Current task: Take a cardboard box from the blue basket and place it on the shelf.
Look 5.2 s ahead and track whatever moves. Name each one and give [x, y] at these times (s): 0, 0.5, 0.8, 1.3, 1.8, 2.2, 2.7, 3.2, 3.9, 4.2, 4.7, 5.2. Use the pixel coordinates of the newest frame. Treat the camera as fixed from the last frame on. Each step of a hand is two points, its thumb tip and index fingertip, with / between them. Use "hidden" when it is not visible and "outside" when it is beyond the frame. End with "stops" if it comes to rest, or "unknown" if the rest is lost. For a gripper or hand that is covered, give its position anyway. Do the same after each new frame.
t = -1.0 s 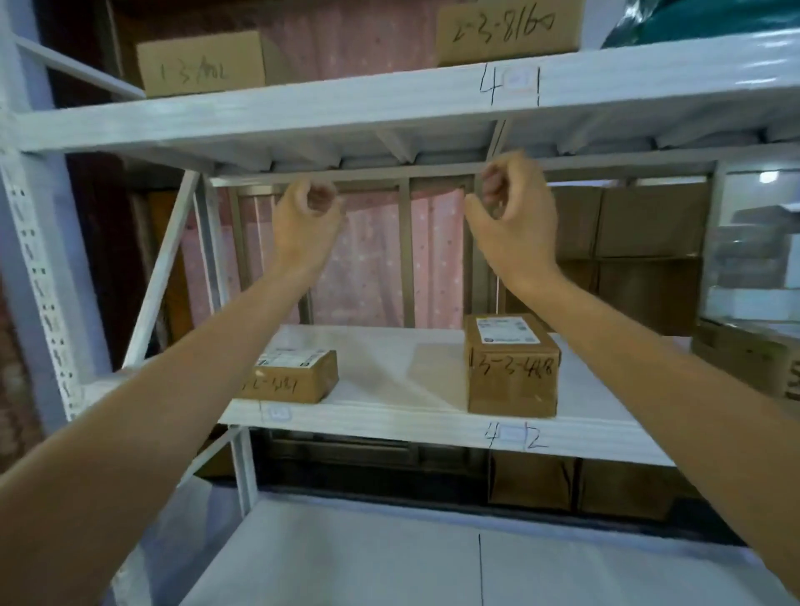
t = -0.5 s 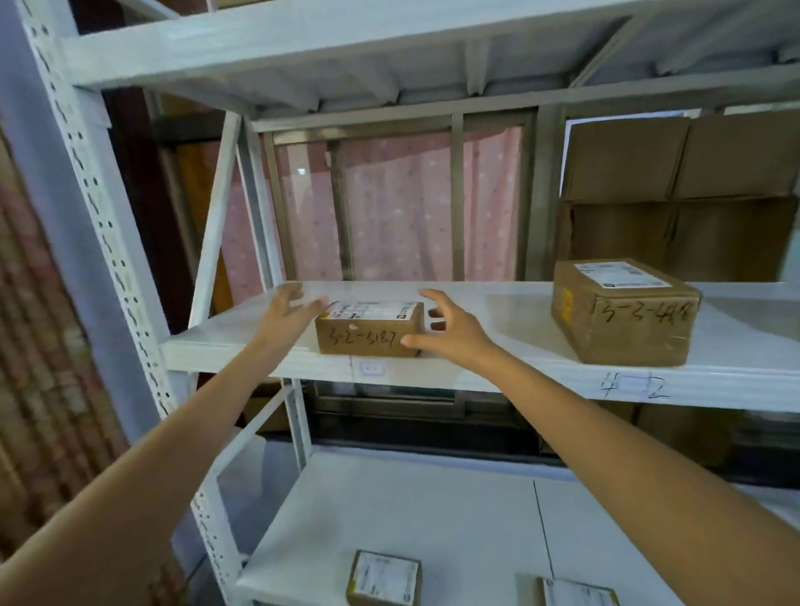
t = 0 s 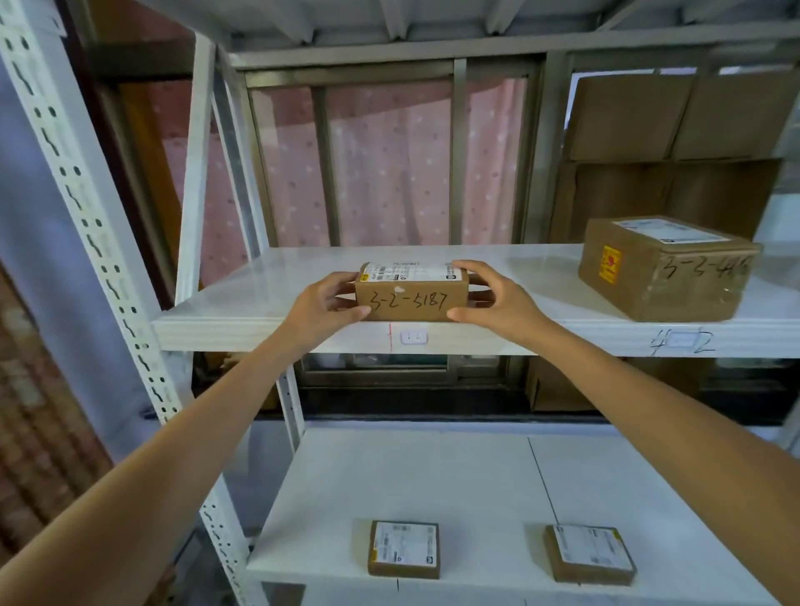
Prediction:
left hand: [370, 310]/[363, 278] [371, 301]/[357, 269] [459, 236]/[445, 198] [704, 302]/[648, 231] [654, 308]/[615, 261] [651, 308]/[611, 262] [745, 232]/[700, 182] outside outside outside [597, 551]/[588, 536] [571, 571]/[559, 542]
right hand: [447, 311]/[454, 264] [449, 302]/[470, 244] [569, 240]/[588, 189] [742, 308]/[740, 244] [710, 303]/[710, 257] [709, 306]/[707, 262] outside outside outside outside [752, 568]/[732, 535] [637, 575]/[623, 541]

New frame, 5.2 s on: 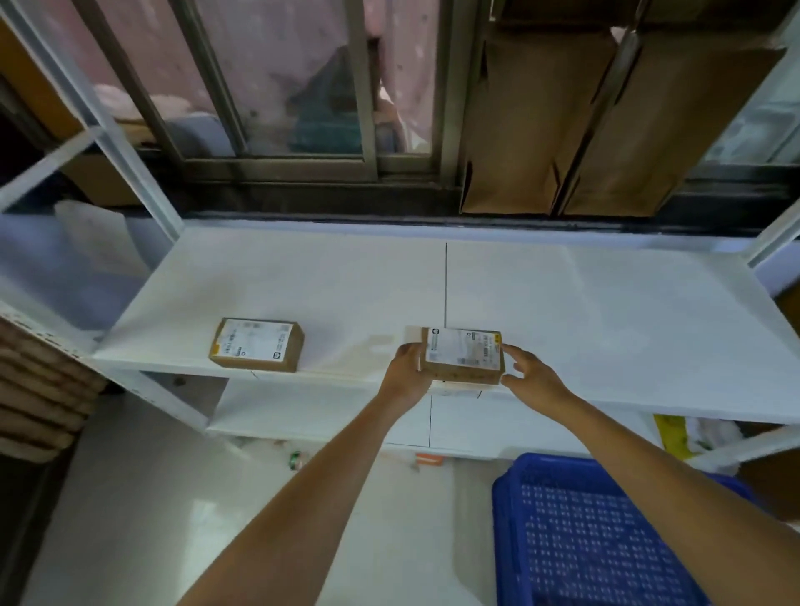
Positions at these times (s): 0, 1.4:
left hand: [424, 370]/[426, 342] [213, 371]/[222, 342]
right hand: [500, 376]/[501, 344] [282, 380]/[278, 346]

